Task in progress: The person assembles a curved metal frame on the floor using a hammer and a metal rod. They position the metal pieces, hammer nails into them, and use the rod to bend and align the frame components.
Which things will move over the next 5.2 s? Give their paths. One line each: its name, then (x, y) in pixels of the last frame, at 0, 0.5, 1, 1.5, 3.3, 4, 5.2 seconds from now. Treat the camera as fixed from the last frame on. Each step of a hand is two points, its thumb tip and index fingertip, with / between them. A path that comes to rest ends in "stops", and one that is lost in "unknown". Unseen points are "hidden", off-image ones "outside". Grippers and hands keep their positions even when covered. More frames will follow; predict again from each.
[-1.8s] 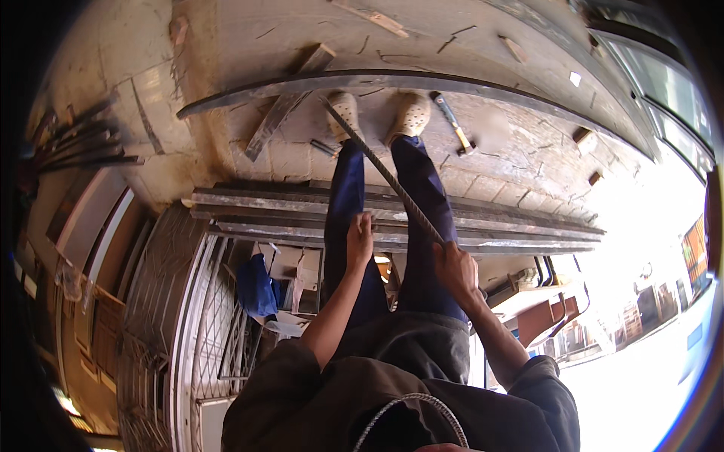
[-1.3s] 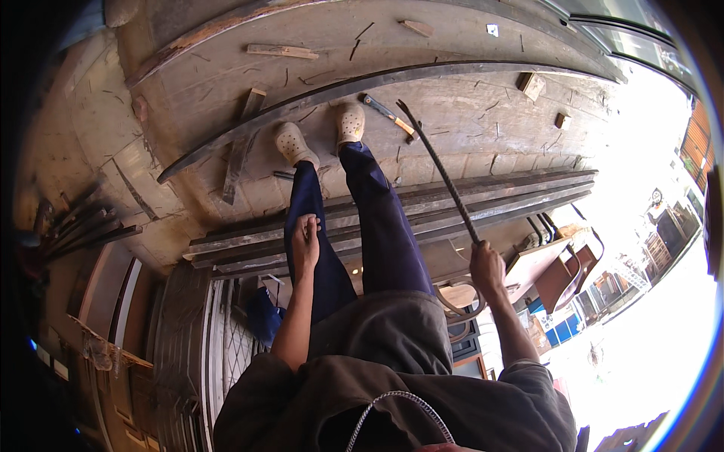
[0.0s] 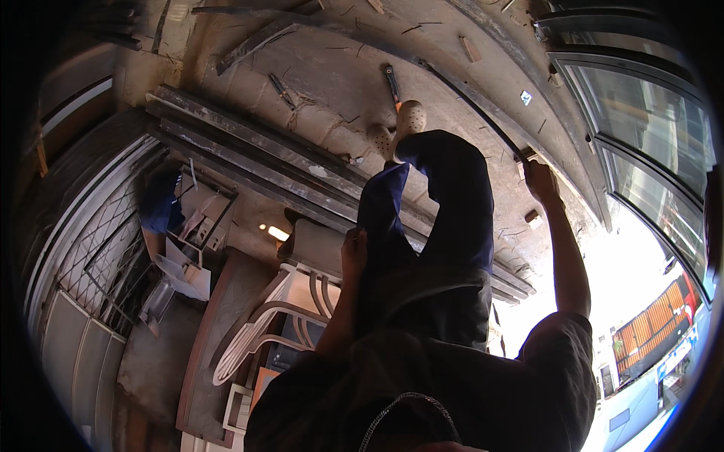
long steel rebar crowbar: (489, 121) (492, 144) (499, 142) (486, 124) (495, 139) (502, 134) (502, 134)
left hand: (361, 232)/(361, 229) (512, 212)/(525, 213) (504, 161)/(520, 162) (496, 136)/(512, 145) (497, 139)/(510, 148) (499, 129)/(514, 139) (503, 131)/(518, 140)
right hand: (525, 164)/(529, 173) (508, 181)/(507, 174) (525, 147)/(523, 149) (474, 63)/(485, 53) (547, 206)/(556, 208) (552, 188)/(561, 194) (556, 190)/(565, 194)

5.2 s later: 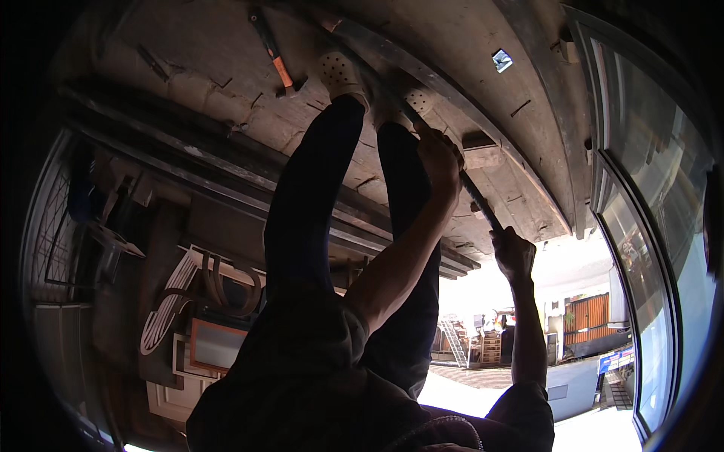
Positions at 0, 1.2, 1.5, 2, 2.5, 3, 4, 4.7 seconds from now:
long steel rebar crowbar: (416, 122) (419, 104) (418, 97) (418, 101) (410, 93) (414, 97) (400, 137) (421, 176)
small wooden block: (329, 23) (329, 23) (329, 23) (329, 23) (329, 23) (329, 23) (329, 23) (294, 10)
left hand: (412, 123)/(438, 146) (421, 114)/(445, 132) (421, 111)/(447, 131) (418, 102)/(444, 120) (481, 156)/(464, 124) (471, 151)/(456, 124) (453, 217)/(433, 189) (323, 10)/(304, 36)
right hand: (491, 232)/(505, 244) (493, 198)/(504, 204) (495, 196)/(505, 203) (492, 178)/(507, 188) (494, 179)/(508, 188) (489, 172)/(504, 179) (458, 233)/(470, 239) (442, 341)/(442, 346)

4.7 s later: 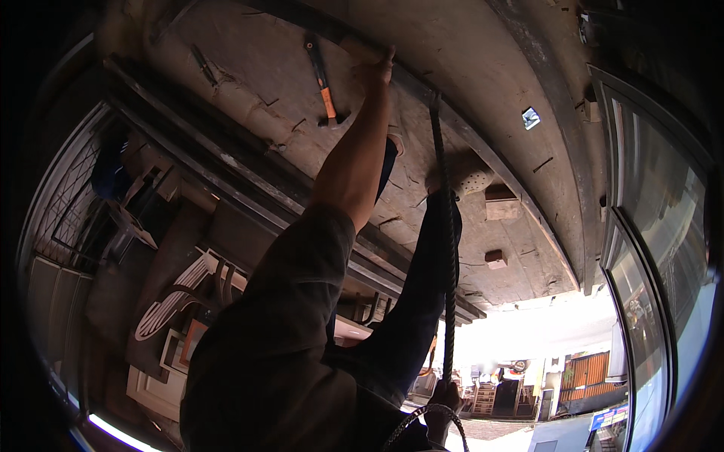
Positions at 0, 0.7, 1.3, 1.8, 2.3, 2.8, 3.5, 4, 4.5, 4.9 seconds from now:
long steel rebar crowbar: (448, 226) (412, 140) (390, 154) (266, 62) (245, 56) (338, 58) (380, 58) (365, 66) (375, 76) (382, 71)
small wooden block: (358, 49) (282, 10) (284, 9) outside stops
left hand: (384, 54)/(362, 75) outside/(260, 11) outside/(257, 15) (264, 16)/(278, 16) (255, 8)/(265, 6) (322, 36)/(335, 48) (357, 33)/(389, 50) (348, 51)/(380, 66) (349, 54)/(377, 67) (364, 54)/(382, 65)
right hand: (442, 382)/(440, 388) (411, 352)/(422, 346) (425, 364)/(431, 374) (293, 239)/(325, 270) (209, 215)/(209, 227) (414, 163)/(439, 177) (467, 131)/(493, 141) (435, 152)/(457, 165) (431, 145)/(455, 158) (437, 134)/(459, 140)

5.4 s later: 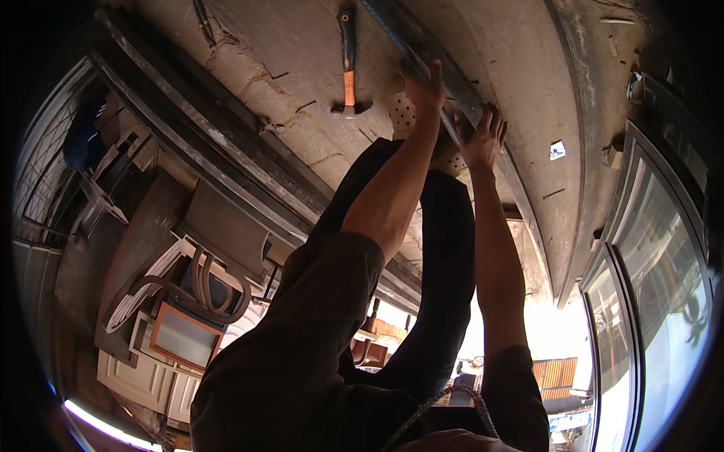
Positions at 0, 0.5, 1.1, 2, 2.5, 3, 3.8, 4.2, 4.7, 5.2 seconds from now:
long steel rebar crowbar: (421, 70) (413, 77) (423, 166) (74, 59) hidden hidden hidden hidden hidden hidden
left hand: (434, 60)/(410, 62) (417, 88)/(433, 111) (437, 191)/(446, 220) (117, 18)/(125, 31) unknown
right hand: (461, 119)/(489, 105) (425, 170)/(436, 167) (419, 330)/(429, 308) unknown

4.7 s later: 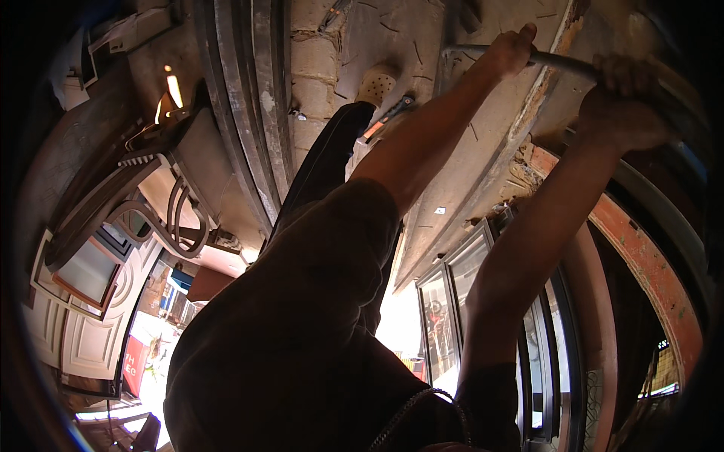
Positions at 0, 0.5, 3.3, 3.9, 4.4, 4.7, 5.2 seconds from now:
long steel rebar crowbar: (549, 60) (490, 22) (487, 159) (543, 6) (515, 51) (468, 164) (533, 15)
left hand: (532, 25)/(526, 59) outside/(496, 7) (491, 169)/(489, 132) (552, 1)/(539, 15) (513, 54)/(503, 59) (472, 186)/(477, 146) (556, 14)/(542, 27)

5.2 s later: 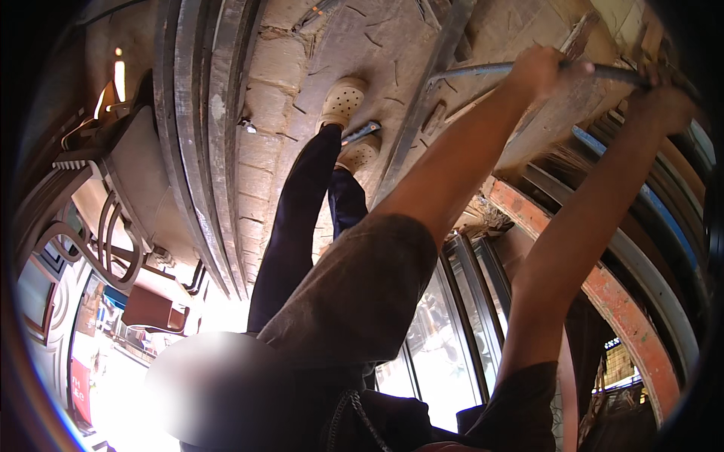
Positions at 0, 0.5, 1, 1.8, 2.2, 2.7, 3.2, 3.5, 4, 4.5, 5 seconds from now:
long steel rebar crowbar: (566, 68) (567, 66) (509, 200) (483, 218) (552, 147) (550, 155) (556, 173) (554, 166) (493, 204) (571, 63) (557, 46)
left hand: (589, 75)/(562, 78) (561, 65)/(543, 76) (503, 210)/(496, 174) (479, 243)/(482, 198) (558, 150)/(535, 141) (566, 166)/(539, 150) (546, 177)/(524, 160) (544, 164)/(518, 148) (484, 228)/(484, 192) (565, 56)/(536, 84) (567, 67)/(541, 62)

